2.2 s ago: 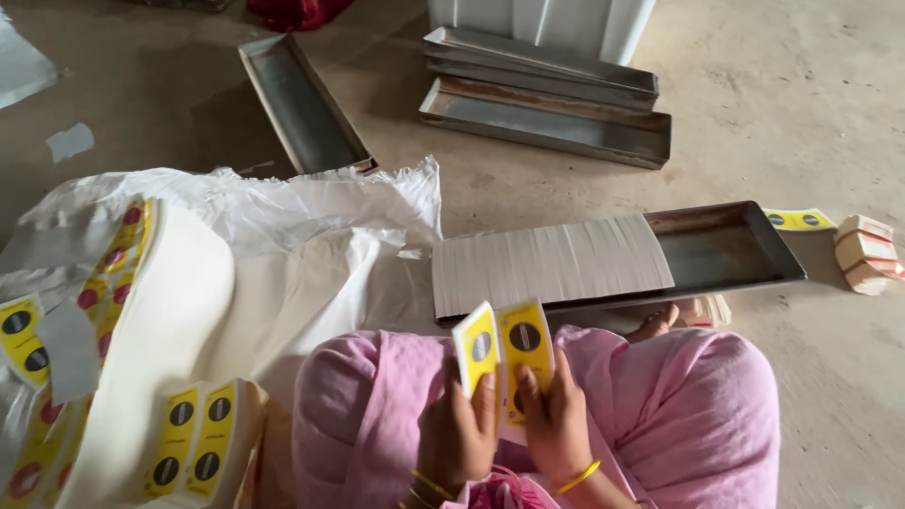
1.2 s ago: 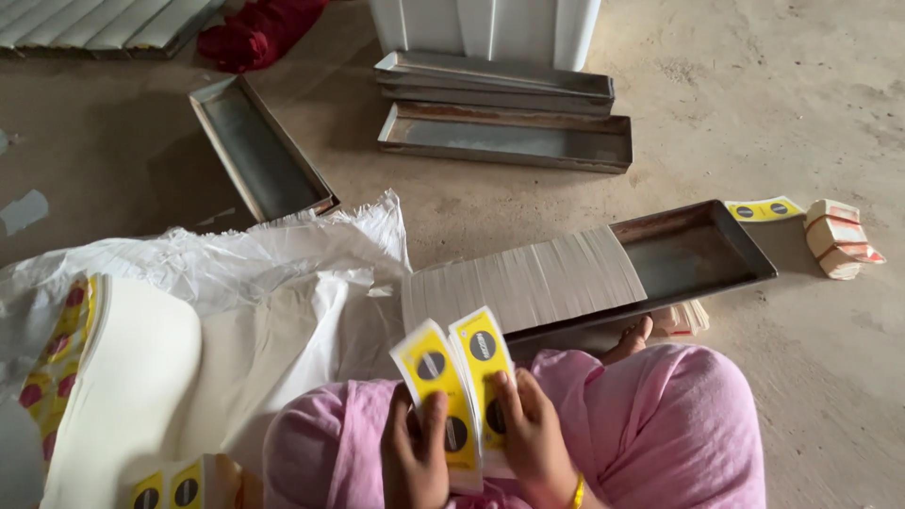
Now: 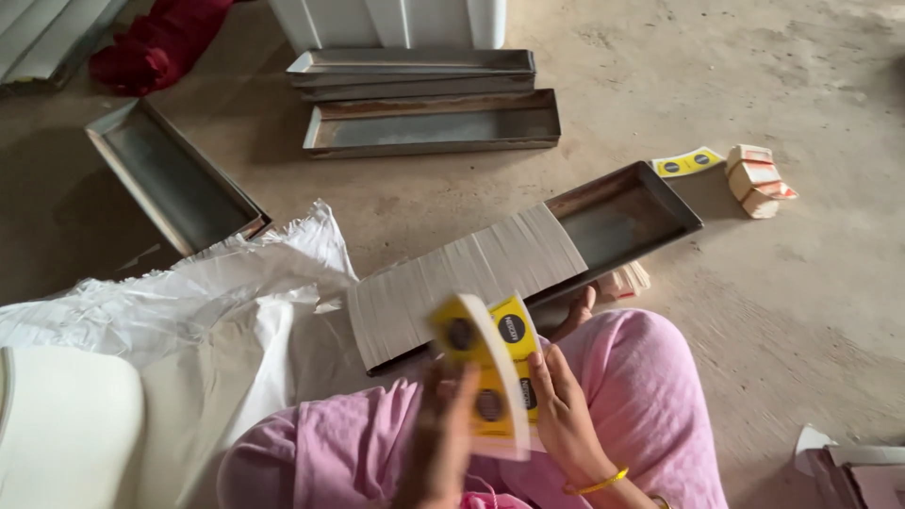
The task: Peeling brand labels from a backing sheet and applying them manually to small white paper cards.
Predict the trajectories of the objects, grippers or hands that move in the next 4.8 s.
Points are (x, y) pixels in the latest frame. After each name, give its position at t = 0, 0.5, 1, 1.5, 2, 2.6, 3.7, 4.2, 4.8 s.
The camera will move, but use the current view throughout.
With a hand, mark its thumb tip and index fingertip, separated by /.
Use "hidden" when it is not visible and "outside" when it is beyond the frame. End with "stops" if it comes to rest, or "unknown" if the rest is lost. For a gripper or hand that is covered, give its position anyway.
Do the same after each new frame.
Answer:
stack of yellow labels: (488, 370) (620, 358) (627, 375) (630, 372) (675, 376) (678, 377) (645, 369) stops
left hand: (468, 396)/(475, 367) (582, 352)/(536, 295) (539, 351)/(577, 325) (528, 350)/(547, 318) (629, 378)/(663, 334) (632, 382)/(657, 334) (576, 385)/(551, 330) (604, 366)/(621, 340) (597, 359)/(571, 299)
right hand: (537, 356)/(521, 363) (628, 393)/(651, 348) (642, 408)/(646, 352) (651, 408)/(654, 357) (808, 372)/(775, 329) (668, 400)/(685, 324) (660, 393)/(655, 344) (638, 400)/(663, 349) (651, 403)/(673, 353)

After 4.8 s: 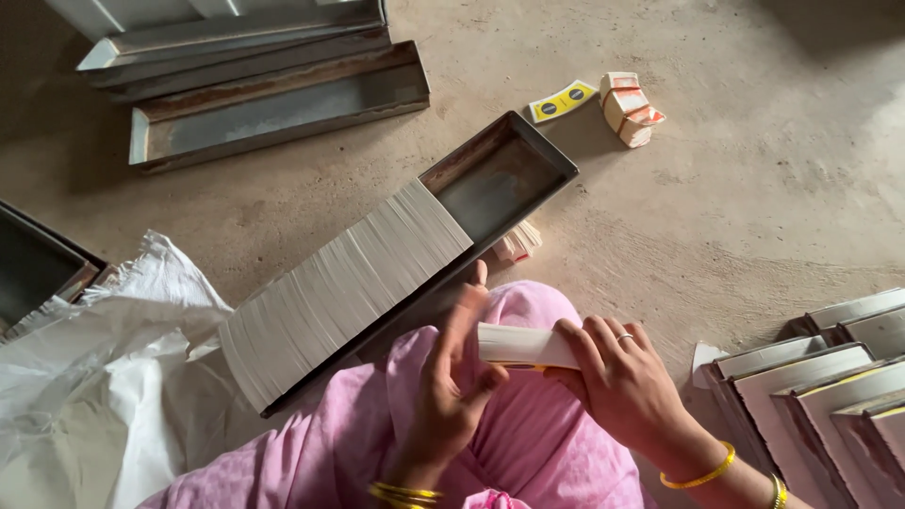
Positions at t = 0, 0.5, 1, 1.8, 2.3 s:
stack of yellow labels: (532, 348) (498, 242) (453, 190) (448, 176) (443, 173)
left hand: (481, 351)/(449, 287) (450, 292)/(419, 231) (345, 329)/(343, 311) (468, 217)/(430, 173) (480, 196)/(434, 150)
right hand: (548, 376)/(561, 320) (516, 274)/(517, 257) (456, 197)/(466, 189) (452, 170)/(436, 157) (454, 179)/(440, 164)

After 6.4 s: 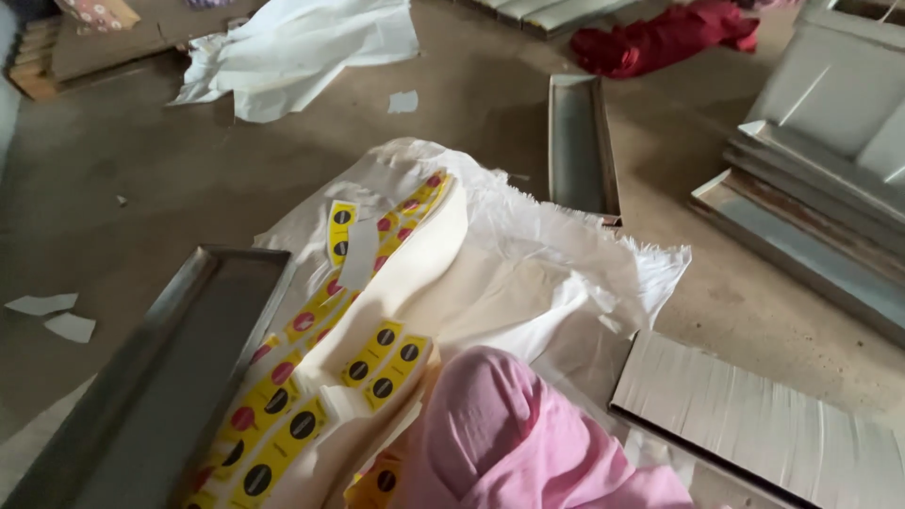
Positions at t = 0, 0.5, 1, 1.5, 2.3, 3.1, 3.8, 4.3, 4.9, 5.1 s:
stack of yellow labels: (385, 362) (385, 362) (388, 368) (386, 370) (412, 370) (402, 364) (407, 356) (401, 354) (406, 352) (396, 355)

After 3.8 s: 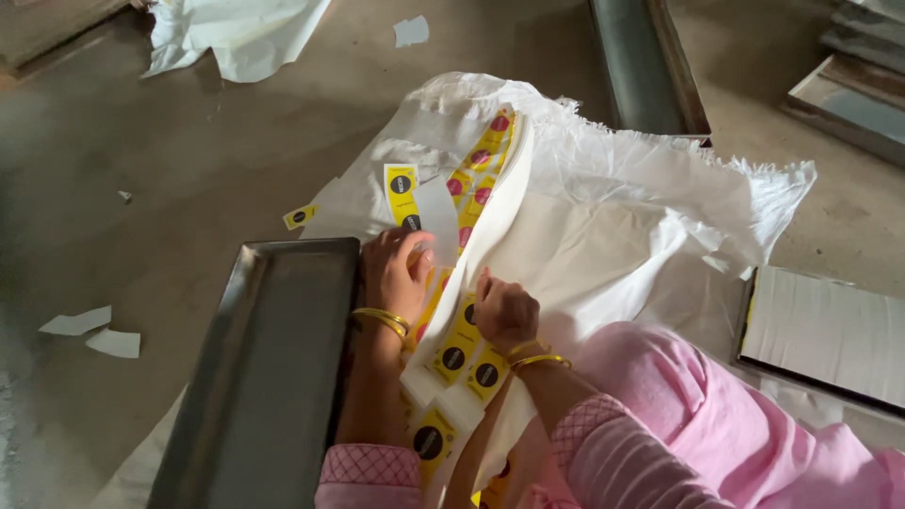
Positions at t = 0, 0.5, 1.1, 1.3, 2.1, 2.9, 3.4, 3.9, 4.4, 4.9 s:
stack of yellow labels: (477, 346) (473, 348) (477, 343) (470, 353) (475, 343) (474, 345) (484, 312) (749, 327) (881, 398) (845, 451)
left hand: (428, 254)/(427, 239) (424, 254)/(423, 240) (424, 254)/(424, 238) (420, 253)/(419, 239) (418, 257)/(417, 244) (418, 255)/(416, 239) (418, 255)/(416, 241) (690, 339)/(674, 269) (874, 402)/(864, 369) (813, 470)/(796, 435)
right hand: (482, 273)/(484, 296) (480, 274)/(485, 297) (484, 266)/(486, 293) (468, 282)/(472, 311) (489, 269)/(489, 296) (481, 269)/(482, 297) (503, 238)/(504, 262) (801, 186)/(777, 240) outside/(885, 388) (891, 467)/(894, 451)

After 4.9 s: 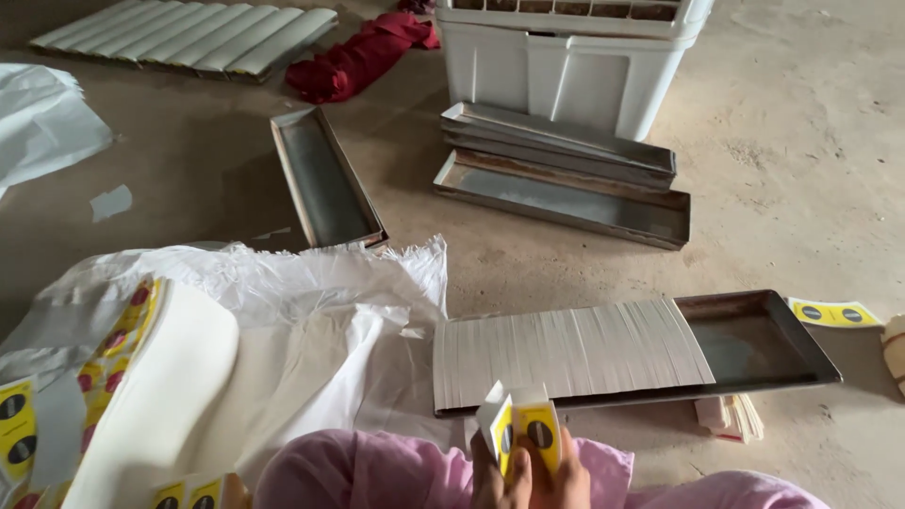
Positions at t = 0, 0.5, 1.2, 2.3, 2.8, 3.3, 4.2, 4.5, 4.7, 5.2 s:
stack of yellow labels: (519, 438) (489, 456) (488, 445) outside outside outside outside outside outside outside
right hand: (522, 442)/(529, 425) (507, 443)/(517, 434) (556, 414)/(537, 415) outside outside outside outside outside outside outside

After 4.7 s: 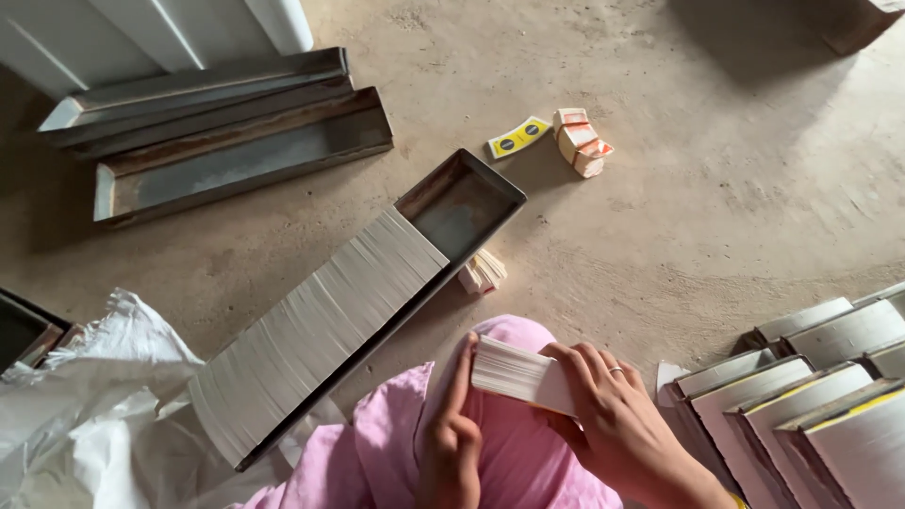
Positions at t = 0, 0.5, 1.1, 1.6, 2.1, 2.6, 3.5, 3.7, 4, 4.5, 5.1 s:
stack of yellow labels: (527, 376) (531, 385) (562, 380) (537, 384) (445, 208) (409, 216) (425, 222) (420, 217) (423, 219) (428, 225) hidden
left hand: (431, 399)/(439, 340) (442, 389)/(456, 320) (596, 371)/(540, 320) (512, 407)/(532, 347) (334, 300)/(317, 250) (329, 361)/(319, 337) (447, 256)/(412, 215) (444, 247)/(409, 208) (455, 246)/(413, 203) (414, 268)/(379, 237) (472, 239)/(450, 228)
right hand: (545, 419)/(542, 345) (540, 417)/(546, 352) (550, 407)/(564, 375) (540, 413)/(557, 360) (458, 231)/(470, 208) (407, 229)/(426, 216) (430, 216)/(424, 213) (435, 216)/(421, 215) (431, 214)/(420, 214) (475, 178)/(471, 165) (464, 300)/(484, 256)

